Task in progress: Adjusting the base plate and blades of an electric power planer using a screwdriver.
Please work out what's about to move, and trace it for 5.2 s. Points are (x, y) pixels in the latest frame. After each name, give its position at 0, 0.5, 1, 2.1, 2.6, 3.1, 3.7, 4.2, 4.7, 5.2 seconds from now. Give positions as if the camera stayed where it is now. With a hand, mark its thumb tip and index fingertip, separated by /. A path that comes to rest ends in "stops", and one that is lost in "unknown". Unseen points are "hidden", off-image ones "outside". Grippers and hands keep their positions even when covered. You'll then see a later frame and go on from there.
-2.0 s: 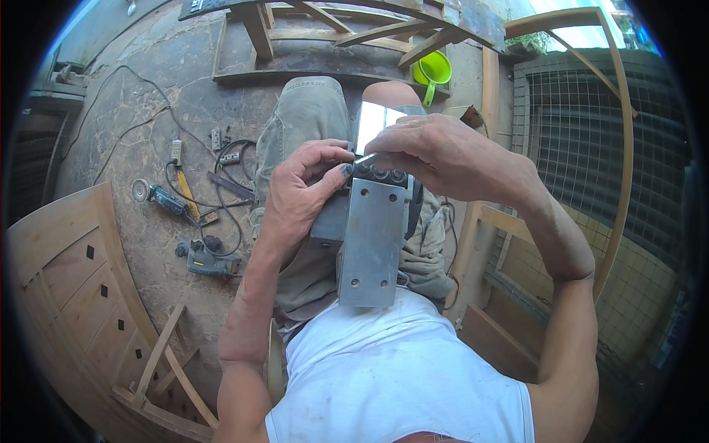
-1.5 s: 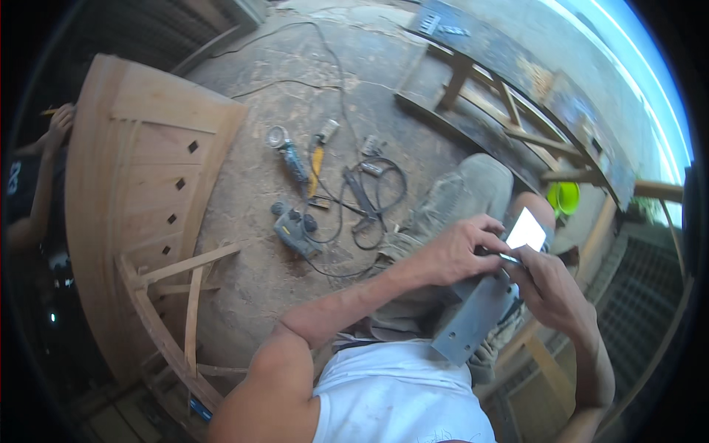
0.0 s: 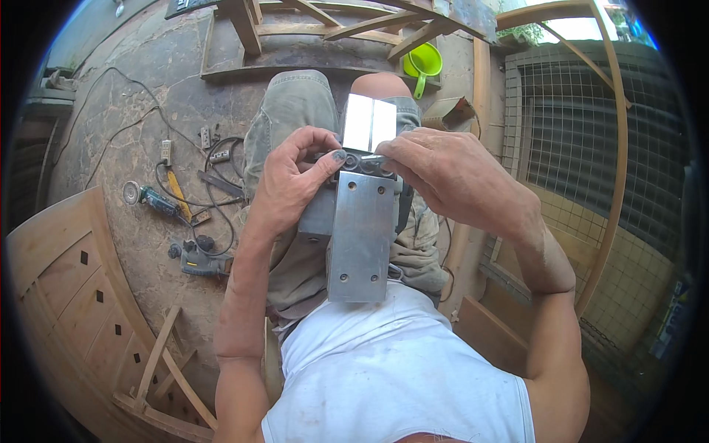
electric power planer: (363, 199) (364, 199) (379, 201) (371, 198) (363, 204) (366, 201) (372, 200) (369, 201) stops
metal T-handle socket wrench: (373, 158) (365, 160) (382, 163) (383, 184) (365, 180) (365, 160) (372, 174) (368, 166) (351, 145) (401, 174)
left hand: (342, 157)/(337, 149) (343, 155)/(343, 143) (390, 171)/(393, 153) (384, 170)/(389, 156) (384, 185)/(381, 155) (344, 171)/(346, 129) (347, 172)/(367, 143) (372, 173)/(379, 150) (356, 179)/(352, 133) (346, 167)/(347, 124)
right hand: (401, 171)/(391, 158) (401, 160)/(391, 155) (404, 138)/(369, 109) (383, 196)/(397, 169) (373, 182)/(388, 165) (385, 167)/(375, 153) (383, 176)/(371, 168) (355, 175)/(376, 165) (354, 153)/(360, 142) (413, 183)/(411, 171)

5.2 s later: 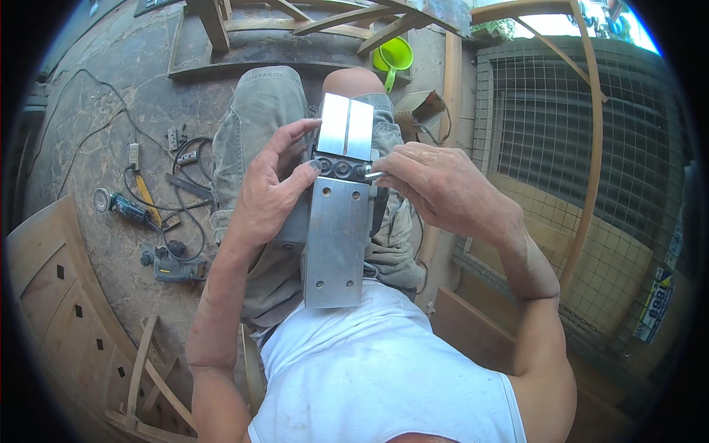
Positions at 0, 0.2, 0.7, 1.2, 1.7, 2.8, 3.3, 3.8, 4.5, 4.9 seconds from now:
electric power planer: (338, 202) (340, 202) (344, 209) (350, 211) (332, 205) (355, 204) (357, 210) (340, 202) (335, 203) (353, 205)
metal T-handle socket wrench: (376, 175) (369, 189) (370, 186) (375, 174) (367, 162) (378, 173) (369, 166) (360, 158) (355, 171) (362, 168)
left hand: (318, 169)/(319, 124) (319, 169)/(321, 126) (361, 180)/(376, 160) (377, 191)/(377, 169) (349, 171)/(360, 123) (373, 182)/(376, 163) (383, 187)/(387, 159) (324, 165)/(310, 107) (323, 169)/(340, 132) (359, 173)/(370, 155)
right hand: (388, 184)/(386, 172) (390, 184)/(380, 174) (378, 195)/(381, 181) (357, 185)/(382, 180) (373, 161)/(382, 156) (369, 180)/(382, 172) (374, 161)/(389, 175) (377, 168)/(372, 152) (384, 167)/(360, 164) (368, 178)/(374, 166)

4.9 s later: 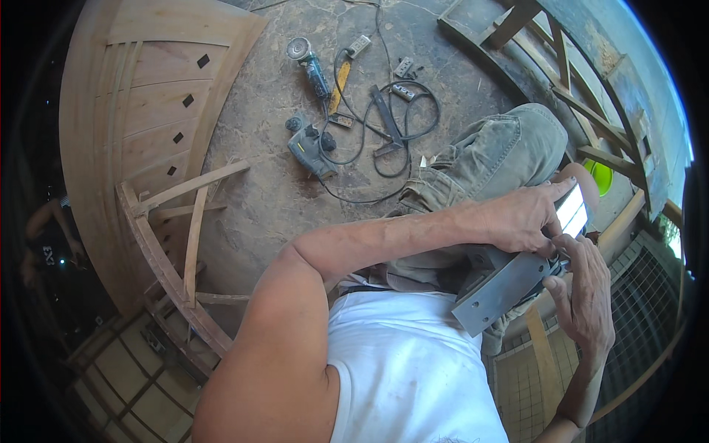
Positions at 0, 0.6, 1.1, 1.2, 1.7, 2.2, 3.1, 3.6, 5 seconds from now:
electric power planer: (521, 266) (515, 265) (521, 259) (523, 259) (522, 261) (523, 260) (514, 254) (499, 253) (507, 241)
metal T-handle socket wrench: (557, 255) (554, 260) (584, 241) (568, 241) (552, 245) (555, 236) hidden hidden (554, 260)
left hand: (546, 252)/(559, 248) (548, 263)/(556, 252) (536, 235)/(561, 185) (534, 228)/(556, 184) (533, 227)/(552, 200) (534, 230)/(552, 206) (527, 239)/(540, 207) (522, 232)/(527, 190) (535, 213)/(537, 171)
right hand: (555, 265)/(564, 261) (549, 250)/(560, 268) (583, 259)/(589, 250) (570, 256)/(574, 243) (563, 259)/(561, 240) (560, 259)/(563, 239) (516, 225)/(522, 214) (509, 220)/(517, 211) (546, 259)/(541, 250)

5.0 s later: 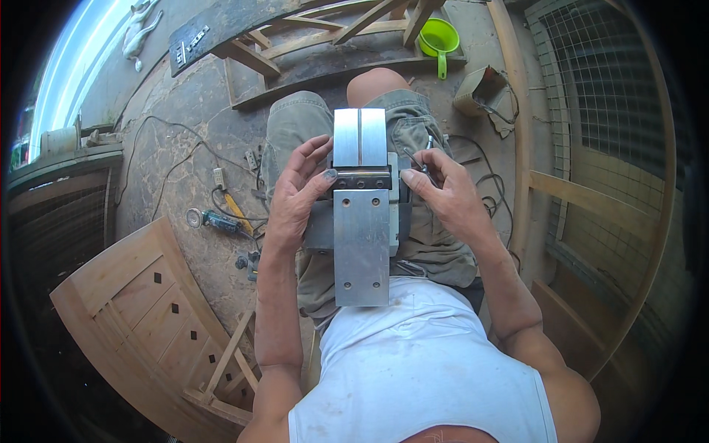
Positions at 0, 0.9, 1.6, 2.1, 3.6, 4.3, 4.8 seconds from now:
left hand: (335, 172)/(325, 138) (356, 178)/(330, 134) (362, 179)/(332, 130) (359, 172)/(331, 128) (362, 175)/(335, 132) (347, 176)/(330, 131) (347, 185)/(330, 132)

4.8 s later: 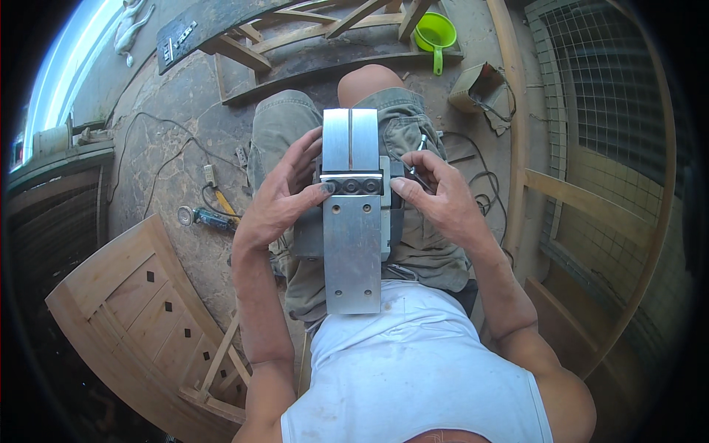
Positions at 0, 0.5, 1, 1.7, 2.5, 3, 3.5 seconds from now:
electric power planer: (352, 210) (352, 209) (351, 210) (344, 206) (328, 213) (350, 205) (314, 231)
metal T-handle socket wrench: (418, 162) (418, 161) (417, 162) (413, 162) (416, 106) stops
left hand: (335, 189)/(318, 131) (341, 161)/(324, 129) (351, 178)/(322, 130) (348, 183)/(311, 131) (289, 190)/(284, 167) (340, 97)/(312, 93) (270, 132)/(275, 134)
right hand: (394, 182)/(403, 166) (395, 186)/(402, 169) (393, 183)/(402, 168) (389, 182)/(397, 166) (421, 126)/(416, 129) (443, 117)/(442, 112) (384, 200)/(401, 176)

